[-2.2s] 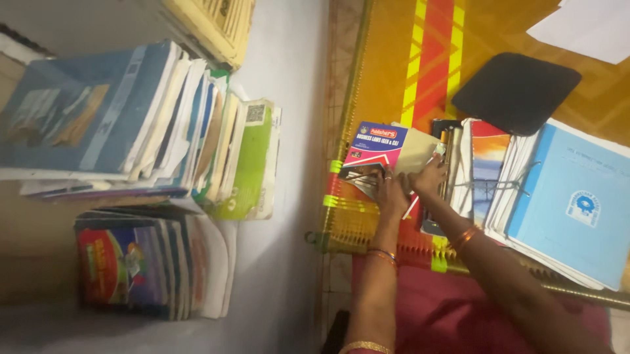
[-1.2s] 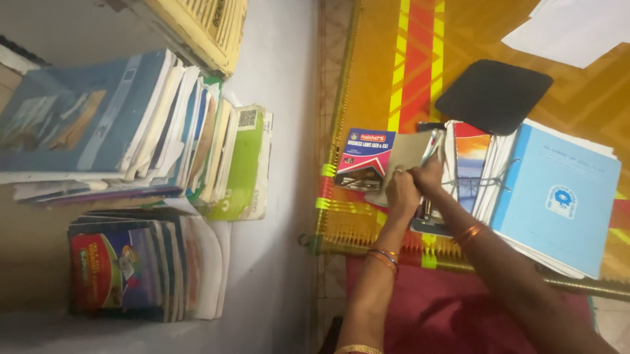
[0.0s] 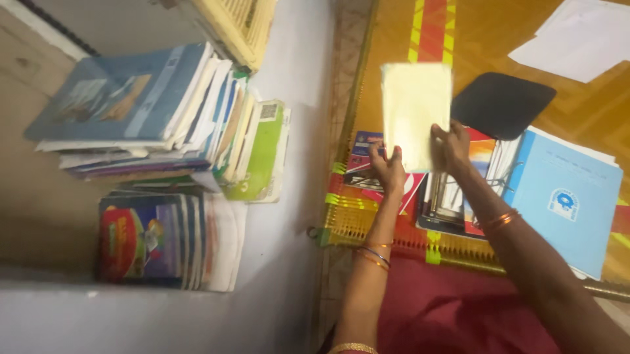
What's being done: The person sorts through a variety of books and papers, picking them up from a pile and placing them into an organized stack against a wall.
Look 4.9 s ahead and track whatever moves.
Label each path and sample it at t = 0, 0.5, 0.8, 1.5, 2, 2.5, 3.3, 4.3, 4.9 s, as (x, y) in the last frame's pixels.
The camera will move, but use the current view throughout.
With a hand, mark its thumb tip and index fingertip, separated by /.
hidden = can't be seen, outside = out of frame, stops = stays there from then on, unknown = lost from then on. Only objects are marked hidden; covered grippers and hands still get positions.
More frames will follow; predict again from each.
cream-covered book: (416, 116) (279, 75) (157, 119) (70, 222) (119, 235) stops
blue and pink Business Laws book: (366, 162) (366, 162) (366, 162) (366, 162) (366, 162) (366, 162) (362, 161) (365, 173) (328, 110)
left hand: (399, 146)/(385, 140) (287, 130)/(264, 127) (182, 164)/(151, 168) (135, 244)/(98, 260) (162, 233)/(139, 246) (240, 165)/(224, 154) (363, 180)/(354, 171) (352, 182)/(345, 182) (316, 147)/(302, 139)
right hand: (435, 127)/(438, 124) (340, 117)/(327, 67) (245, 129)/(226, 92) (153, 211)/(116, 197) (174, 214)/(146, 209) (249, 154)/(237, 146) (389, 183)/(393, 167) (373, 189)/(381, 183) (357, 138)/(361, 117)

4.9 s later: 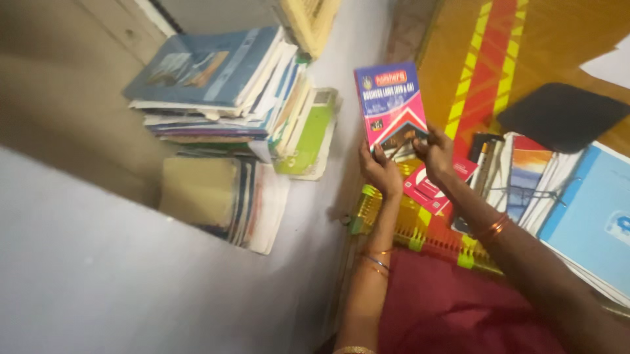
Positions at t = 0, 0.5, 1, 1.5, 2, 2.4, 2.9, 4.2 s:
blue and pink Business Laws book: (393, 111) (236, 98) (182, 188) (192, 196) (186, 190) stops
light blue file folder: (597, 216) (597, 216) (597, 216) (597, 216) (597, 216) (597, 216) (597, 216) (446, 200)
left hand: (377, 145)/(365, 136) (244, 150)/(218, 150) (196, 210)/(172, 212) (206, 205)/(192, 192) (344, 100)/(339, 89) (530, 94)/(525, 83) (542, 162)/(522, 147) (416, 194)/(403, 199)
right hand: (417, 142)/(424, 122) (290, 123)/(280, 74) (213, 177)/(184, 153) (233, 193)/(213, 167) (348, 105)/(346, 83) (521, 103)/(532, 83) (617, 173)/outside (460, 193)/(481, 181)

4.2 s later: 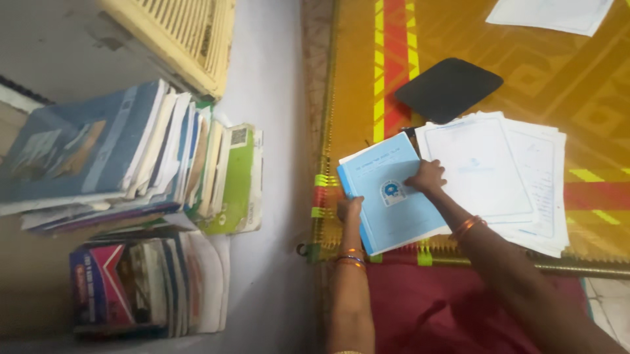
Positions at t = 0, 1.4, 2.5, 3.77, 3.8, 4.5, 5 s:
light blue file folder: (394, 193) (289, 89) (93, 148) (62, 138) stops
printed text sheets: hidden (386, 198) (386, 198) (386, 197) (389, 194) (388, 191) (358, 141)
left hand: (364, 196)/(354, 203) (235, 128)/(222, 118) (115, 187)/(70, 187) (345, 177)/(329, 169) (352, 182)/(335, 174) (361, 208)/(355, 205) (327, 171)/(319, 164)
right hand: (403, 184)/(419, 166) (355, 111)/(354, 104) (160, 112)/(175, 91) (376, 144)/(380, 126) (383, 151)/(387, 134) (409, 184)/(416, 164) (393, 163)/(392, 141)

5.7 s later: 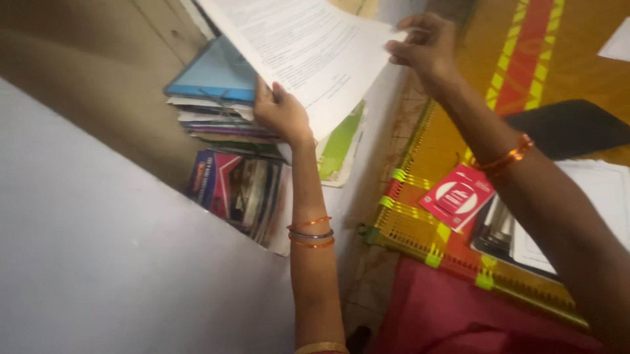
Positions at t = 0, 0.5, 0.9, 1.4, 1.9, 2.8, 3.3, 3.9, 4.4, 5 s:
printed text sheets: (305, 49) (253, 65) (245, 65) (232, 63) stops
blank blue-bordered sheets: (586, 211) (586, 211) (586, 211) (586, 211) (565, 206) (521, 202) (464, 192) (458, 193) (456, 126) (318, 43)
handwritten bordered sheets: outside outside outside outside outside (594, 180) (524, 169) (458, 208) stops
thick bundle of loose papers: (541, 246) (541, 246) (541, 246) (541, 246) (541, 246) (540, 245) (484, 238) (482, 222) stops
left hand: (277, 85)/(259, 69) (282, 76)/(249, 72) (270, 87)/(251, 79) (429, 116)/(420, 98) (537, 200)/(521, 178) (498, 203)/(476, 206) (442, 197)/(420, 188) (425, 188)/(420, 184) (417, 136)/(411, 134) (281, 71)/(270, 58)
right hand: (391, 44)/(397, 33) (302, 72)/(315, 38) (292, 67)/(309, 40) (439, 104)/(454, 88) (591, 185)/(620, 176) (574, 202)/(602, 195) (508, 198)/(523, 181) (478, 191)/(495, 175) (487, 149)/(487, 145) (409, 63)/(410, 56)

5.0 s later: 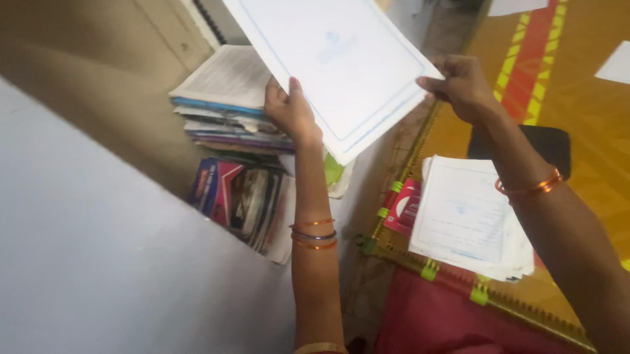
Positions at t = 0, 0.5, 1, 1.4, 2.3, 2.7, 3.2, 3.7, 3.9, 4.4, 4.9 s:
blank blue-bordered sheets: (333, 54) (262, 73) (251, 70) (240, 64) stops
handwritten bordered sheets: (463, 211) (463, 211) (463, 211) (463, 211) (474, 203) (474, 206) (478, 202) (477, 203) (474, 206) (496, 198) (482, 182)
left hand: (295, 79)/(285, 67) (239, 82)/(204, 77) (242, 78)/(198, 90) (295, 74)/(257, 67) (434, 204)/(422, 195) (438, 207)/(429, 197) (440, 203)/(435, 202) (455, 214)/(429, 206) (455, 213)/(430, 206) (471, 202)/(461, 190) (454, 185)/(445, 177)
right hand: (421, 78)/(422, 71) (334, 55)/(336, 36) (308, 70)/(319, 41) (380, 73)/(384, 57) (506, 212)/(521, 205) (504, 215)/(520, 203) (506, 215)/(519, 209) (499, 215)/(516, 197) (496, 219)/(516, 200) (512, 196)/(524, 198) (519, 181)/(523, 168)

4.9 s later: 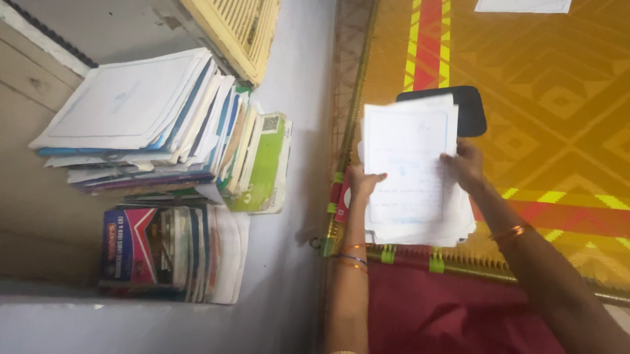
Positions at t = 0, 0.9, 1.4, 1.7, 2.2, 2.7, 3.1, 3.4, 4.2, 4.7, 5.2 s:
handwritten bordered sheets: (409, 165) (250, 85) (135, 98) (148, 104) (122, 99) stops
printed resume sheets: hidden (387, 207) (387, 207) (387, 207) (387, 207) (387, 207) (403, 187) (405, 184) (422, 159) (341, 73) (88, 100)
left hand: (385, 175)/(375, 168) (184, 89)/(186, 87) (132, 153)/(74, 156) (122, 145)/(95, 148) (117, 132)/(95, 130) (233, 149)/(220, 147) (376, 187)/(358, 177) (376, 198)/(362, 189) (390, 169)/(384, 166) (315, 97)/(302, 104) (106, 114)/(55, 109)
right hand: (442, 156)/(443, 142) (324, 82)/(317, 75) (212, 58)/(212, 55) (202, 80)/(214, 49) (184, 97)/(183, 72) (290, 112)/(294, 89) (418, 167)/(425, 152) (440, 183)/(453, 169) (440, 175)/(450, 161) (400, 113)/(400, 87) (236, 70)/(242, 38)

